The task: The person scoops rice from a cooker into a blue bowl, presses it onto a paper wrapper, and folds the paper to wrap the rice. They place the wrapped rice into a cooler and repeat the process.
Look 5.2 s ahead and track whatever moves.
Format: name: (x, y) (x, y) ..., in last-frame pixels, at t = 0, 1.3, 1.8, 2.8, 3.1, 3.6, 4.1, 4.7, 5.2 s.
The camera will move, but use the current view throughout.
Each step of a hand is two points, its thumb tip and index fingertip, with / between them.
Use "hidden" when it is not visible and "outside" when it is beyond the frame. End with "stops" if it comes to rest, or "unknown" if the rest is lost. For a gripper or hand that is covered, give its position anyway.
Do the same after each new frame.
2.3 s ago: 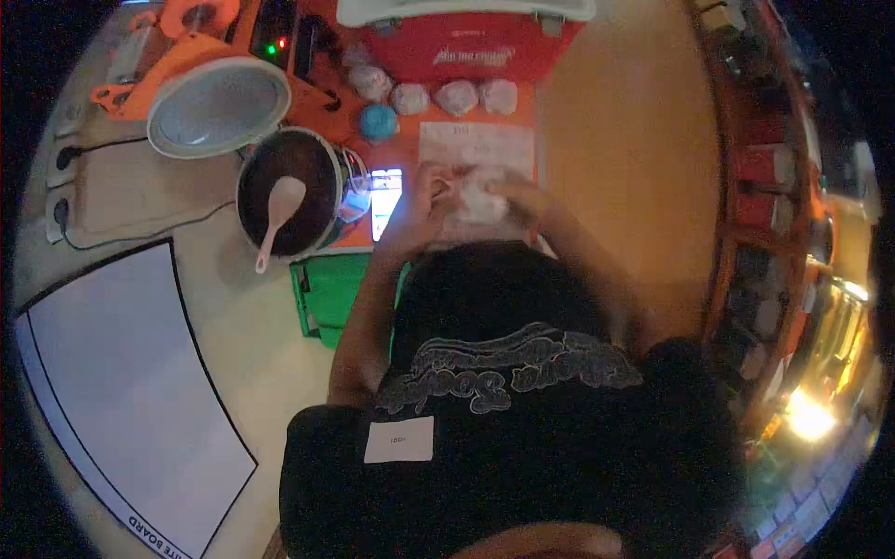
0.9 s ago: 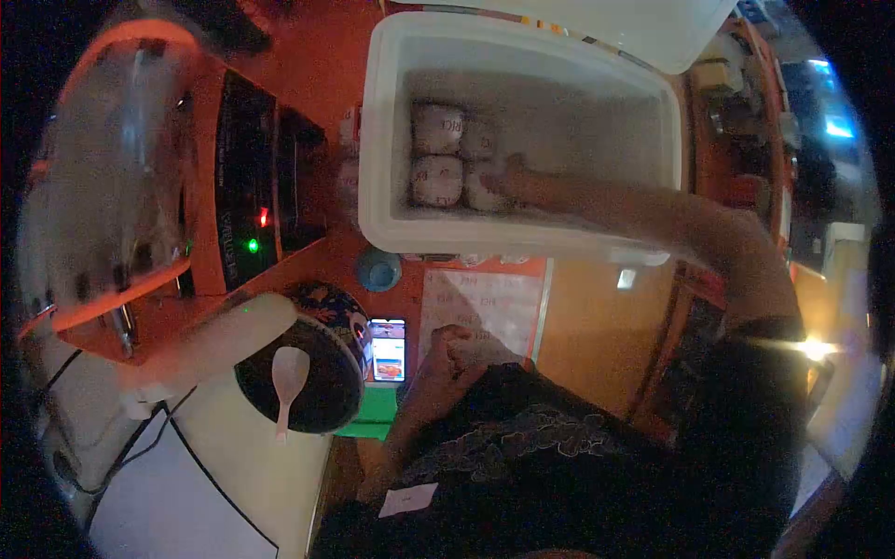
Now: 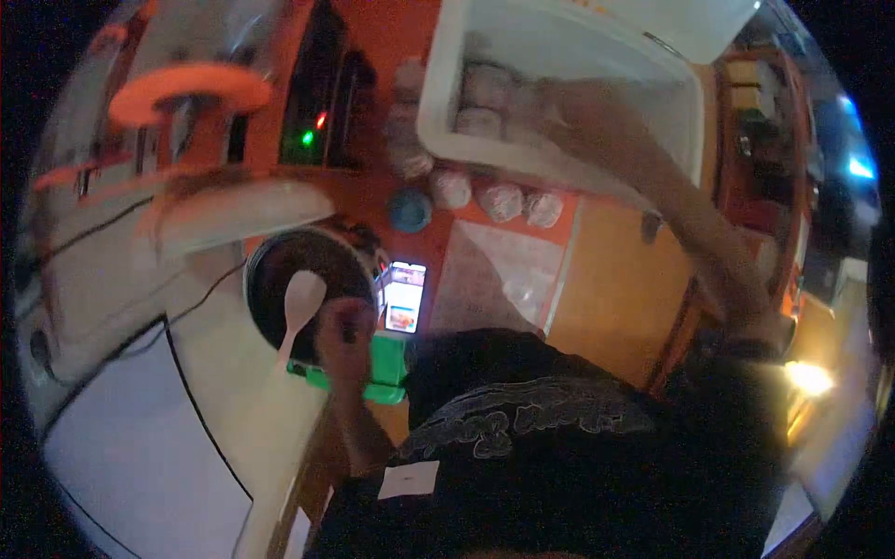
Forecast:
white rice paddle: (299, 310) (277, 272) (315, 313) (332, 324) (292, 273) (276, 315) (307, 308) (310, 295) (274, 323)
small blue bowl: (410, 210) (400, 323) (400, 320) (393, 325) (394, 322) (394, 320) (396, 317) (397, 320) (332, 295)
left hand: (366, 315)/(353, 300) (261, 287)/(261, 257) (294, 332)/(296, 314) (322, 346)/(320, 334) (295, 296)/(290, 289) (273, 327)/(263, 319) (312, 315)/(298, 311) (325, 309)/(320, 287) (275, 334)/(271, 322)
right hand: (539, 116)/(544, 104) (385, 353)/(374, 303) (385, 354)/(376, 306) (382, 361)/(370, 304) (382, 357)/(371, 297) (384, 355)/(372, 292) (383, 355)/(372, 290) (384, 354)/(375, 304) (304, 324)/(318, 284)

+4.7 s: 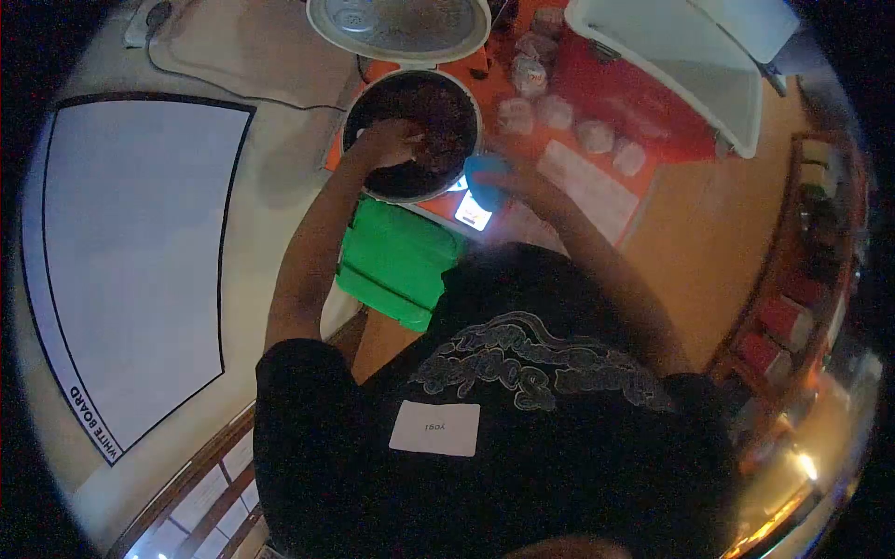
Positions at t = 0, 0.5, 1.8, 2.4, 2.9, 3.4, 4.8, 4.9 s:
white rice paddle: (408, 140) (374, 128) (425, 132) (404, 139) (405, 114) (367, 125) (384, 122) (375, 119)
small blue bowl: (485, 180) (438, 129) (484, 174) (487, 145) (421, 124) (417, 119) (421, 122) (425, 116)
left hand: (419, 151)/(420, 138) (374, 131)/(370, 129) (420, 138)/(422, 124) (408, 126)/(411, 123) (398, 144)/(397, 119) (356, 129)/(345, 126) (371, 145)/(382, 132) (363, 142)/(378, 137)
right hand: (476, 176)/(478, 145) (420, 110)/(439, 102) (498, 147)/(476, 157) (508, 116)/(482, 126) (426, 91)/(415, 99) (421, 84)/(410, 95) (432, 94)/(429, 94) (439, 89)/(431, 93)

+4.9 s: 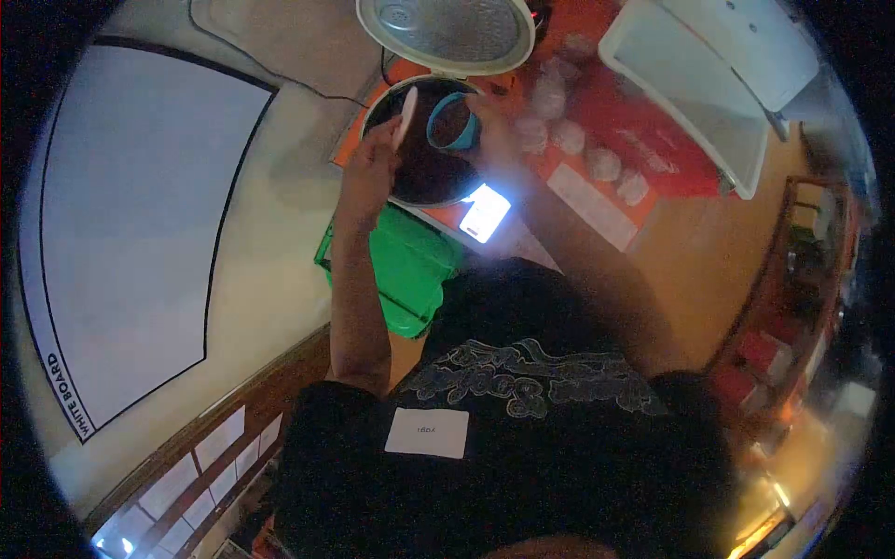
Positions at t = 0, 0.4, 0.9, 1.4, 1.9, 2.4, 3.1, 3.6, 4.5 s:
white rice paddle: (404, 119) (395, 115) (446, 112) (452, 140) (425, 132) (430, 127) (437, 146) (434, 131) (437, 130)
small blue bowl: (453, 123) (481, 147) (509, 184) (506, 188) (517, 159) (449, 141) (449, 139) (447, 133) (451, 126)
left hand: (391, 139)/(403, 136) (381, 127)/(383, 114) (440, 106)/(434, 95) (457, 138)/(452, 135) (424, 131)/(417, 131) (431, 161)/(427, 141) (435, 170)/(430, 154) (417, 149)/(419, 138) (437, 153)/(429, 138)
right hand: (472, 99)/(462, 101) (493, 132)/(485, 124) (531, 155)/(506, 158) (520, 160)/(501, 166) (540, 137)/(511, 142) (451, 103)/(440, 107) (459, 111)/(444, 117) (455, 99)/(434, 108) (457, 107)/(446, 102)

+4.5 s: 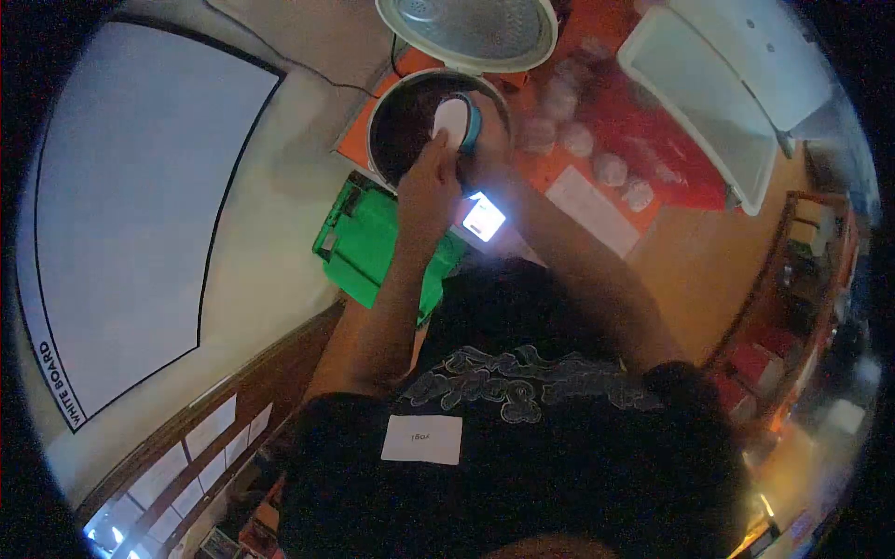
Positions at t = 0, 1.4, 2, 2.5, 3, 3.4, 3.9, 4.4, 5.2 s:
white rice paddle: (449, 126) (430, 122) (389, 139) (391, 140) (425, 138) stops
small blue bowl: (464, 123) (460, 119) (445, 151) (469, 131) (616, 162) (615, 255) (572, 250) stops
printed paper wrapper sheet: hidden hidden hidden hidden (641, 211) (582, 243) (552, 268) (551, 272) (564, 282)
left hand: (451, 150)/(442, 134) (415, 147)/(419, 130) (423, 151)/(413, 135) (435, 149)/(424, 135) (479, 130)/(472, 109) (557, 238)/(573, 216) (554, 251)/(564, 210) (555, 257)/(564, 211) (564, 276)/(581, 234)
right hand: (471, 104)/(461, 98) (468, 91)/(448, 91) (443, 126)/(430, 131) (471, 102)/(448, 108) (622, 149)/(597, 148) (636, 250)/(609, 236) (554, 260)/(571, 234) (558, 262)/(589, 234) (558, 284)/(602, 246)

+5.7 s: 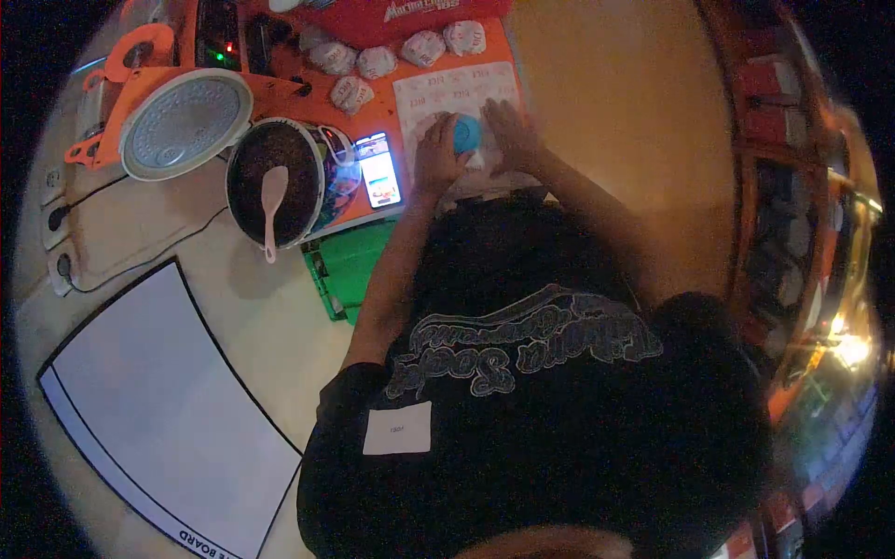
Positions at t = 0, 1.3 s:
small blue bowl: (463, 134) (347, 96)
left hand: (469, 152)/(455, 116) (461, 181)/(456, 171)
right hand: (494, 177)/(486, 111) (504, 161)/(503, 155)

